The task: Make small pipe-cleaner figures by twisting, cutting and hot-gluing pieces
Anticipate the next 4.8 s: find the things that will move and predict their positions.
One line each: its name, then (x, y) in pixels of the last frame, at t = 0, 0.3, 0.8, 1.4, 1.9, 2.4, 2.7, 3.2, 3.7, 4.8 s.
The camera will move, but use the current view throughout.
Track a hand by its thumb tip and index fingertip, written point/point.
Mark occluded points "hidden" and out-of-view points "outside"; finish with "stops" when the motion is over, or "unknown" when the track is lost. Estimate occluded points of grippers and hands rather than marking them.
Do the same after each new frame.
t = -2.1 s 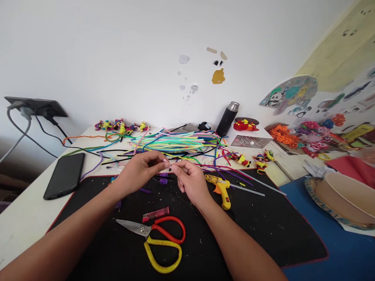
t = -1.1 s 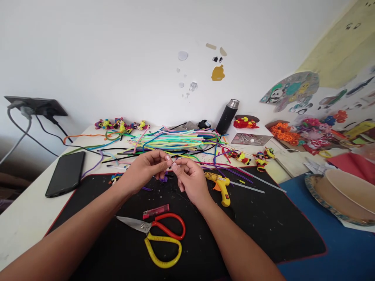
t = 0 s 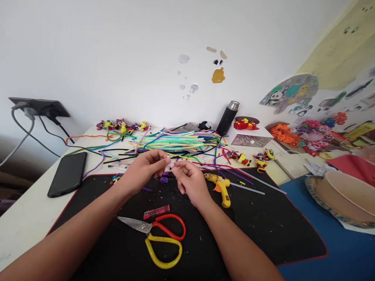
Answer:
scissors with red and yellow handles: (152, 231) (152, 231) (152, 231) (152, 231) (152, 231) (152, 231) (152, 231) (152, 231) (152, 231) (160, 249)
small pink pipe-cleaner piece: (172, 164) (172, 165) (173, 164) (174, 166) (174, 167) (173, 167) (173, 168) (173, 169) (162, 158) (158, 155)
left hand: (174, 159)/(168, 164) (176, 160)/(170, 164) (174, 163)/(169, 166) (174, 164)/(173, 162) (172, 167)/(172, 170) (170, 171)/(168, 175) (171, 171)/(171, 172) (169, 170)/(165, 177) (161, 160)/(161, 166) (154, 160)/(157, 162)
right hand: (173, 167)/(172, 168) (172, 167)/(172, 169) (175, 166)/(172, 169) (177, 165)/(174, 171) (175, 166)/(173, 172) (174, 167)/(174, 174) (174, 166)/(174, 174) (173, 166)/(174, 175) (163, 194)/(163, 195) outside/(154, 241)

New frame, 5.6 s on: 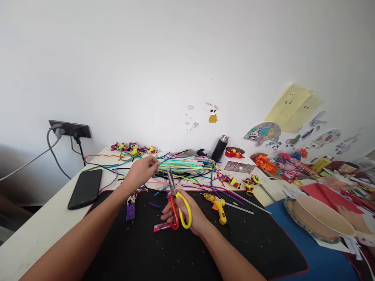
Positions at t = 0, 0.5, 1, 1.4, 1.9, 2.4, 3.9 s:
scissors with red and yellow handles: (176, 198) (177, 199) (178, 198) (178, 198) (179, 200) (183, 219) (147, 253)
small pink pipe-cleaner piece: (159, 162) (167, 169) (170, 173) (171, 175) (172, 178) (164, 179) hidden
left hand: (161, 163)/(158, 167) (164, 170)/(162, 174) (167, 178)/(167, 180) (168, 179)/(168, 181) (169, 181)/(169, 185) (162, 181)/(159, 185) (172, 175)/(174, 178)
right hand: (176, 196)/(169, 197) (173, 195)/(171, 197) (172, 195)/(171, 196) (171, 195)/(172, 197) (168, 198)/(173, 200) (175, 216)/(176, 217) (151, 264)/(152, 251)

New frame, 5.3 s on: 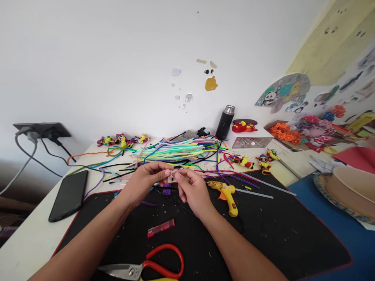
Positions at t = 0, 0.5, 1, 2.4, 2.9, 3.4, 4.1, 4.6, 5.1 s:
small pink pipe-cleaner piece: (173, 174) (174, 175) (175, 176) (175, 177) (175, 177) (173, 179) (172, 181) (174, 179) (178, 182)
left hand: (174, 171)/(173, 171) (177, 172)/(173, 172) (179, 176)/(175, 174) (177, 179)/(176, 178) (176, 180)/(176, 179) (174, 180)/(172, 181) (172, 182)/(173, 182) (175, 180)/(176, 182) (184, 190)/(187, 194)
right hand: (174, 172)/(172, 177) (174, 174)/(177, 180) (176, 173)/(175, 177) (175, 175)/(177, 180) (176, 175)/(177, 180) (174, 177)/(176, 182) (172, 179)/(174, 183) (192, 162)/(189, 167) (193, 163)/(190, 168)

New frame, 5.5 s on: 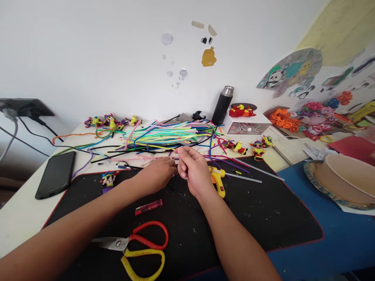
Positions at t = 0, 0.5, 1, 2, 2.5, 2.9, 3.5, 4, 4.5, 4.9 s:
left hand: (173, 174)/(175, 179) (167, 168)/(173, 171) (173, 167)/(175, 171) unknown
right hand: (177, 147)/(175, 153) (177, 147)/(175, 152) (178, 146)/(177, 152) (173, 150)/(171, 154) (171, 151)/(171, 157) (170, 152)/(168, 158) (169, 154)/(167, 159) (169, 154)/(168, 159) (167, 154)/(168, 159) (165, 156)/(166, 162)

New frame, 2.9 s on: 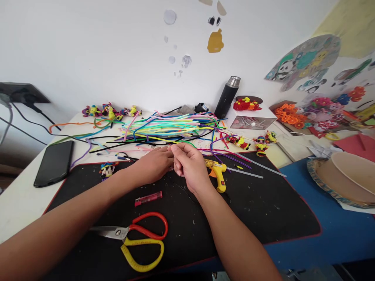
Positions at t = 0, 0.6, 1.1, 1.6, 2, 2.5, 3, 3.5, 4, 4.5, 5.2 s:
small purple pipe-cleaner piece: hidden hidden (155, 161) (155, 161) (155, 161) (155, 161) (155, 161) (156, 161) (151, 147) (156, 153) (156, 156)
left hand: (173, 165)/(176, 169) (170, 168)/(173, 169) (141, 151)/(143, 152) (148, 156)/(151, 160) (140, 163)/(146, 163) (143, 142)/(148, 145) (151, 156)/(155, 156) (153, 160)/(156, 162) (156, 149)/(154, 150) (157, 154)/(160, 153) (160, 159)/(162, 158)
right hand: (171, 144)/(168, 151) (170, 146)/(167, 152) (170, 146)/(169, 151) (168, 146)/(169, 151) (165, 148)/(167, 154) (165, 149)/(166, 156) (163, 150)/(165, 157) (160, 153)/(162, 159) (162, 153)/(163, 158) (162, 152)/(163, 156) (163, 151)/(166, 158)

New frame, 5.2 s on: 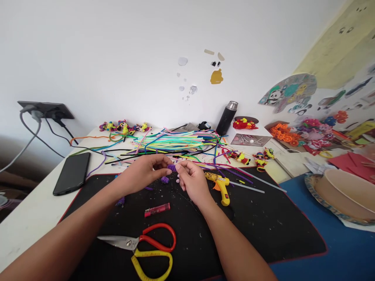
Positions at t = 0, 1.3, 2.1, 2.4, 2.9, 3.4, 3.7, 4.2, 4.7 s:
small purple pipe-cleaner piece: (172, 167) (174, 164) (169, 163) (163, 174) (165, 174) (164, 174) hidden hidden hidden
left hand: (172, 170)/(173, 170) (176, 169)/(174, 167) (169, 166)/(167, 167) (163, 172)/(162, 174) (163, 173)/(164, 174) (163, 170)/(162, 171) (169, 167)/(169, 169) (177, 174)/(180, 178) (177, 175)/(180, 178)
right hand: (176, 163)/(176, 170) (177, 162)/(176, 168) (177, 162)/(176, 168) (179, 161)/(177, 167) (175, 194)/(176, 199) (208, 190)/(208, 191) (222, 189)/(224, 191) (218, 189)/(225, 193) (224, 189)/(228, 196)

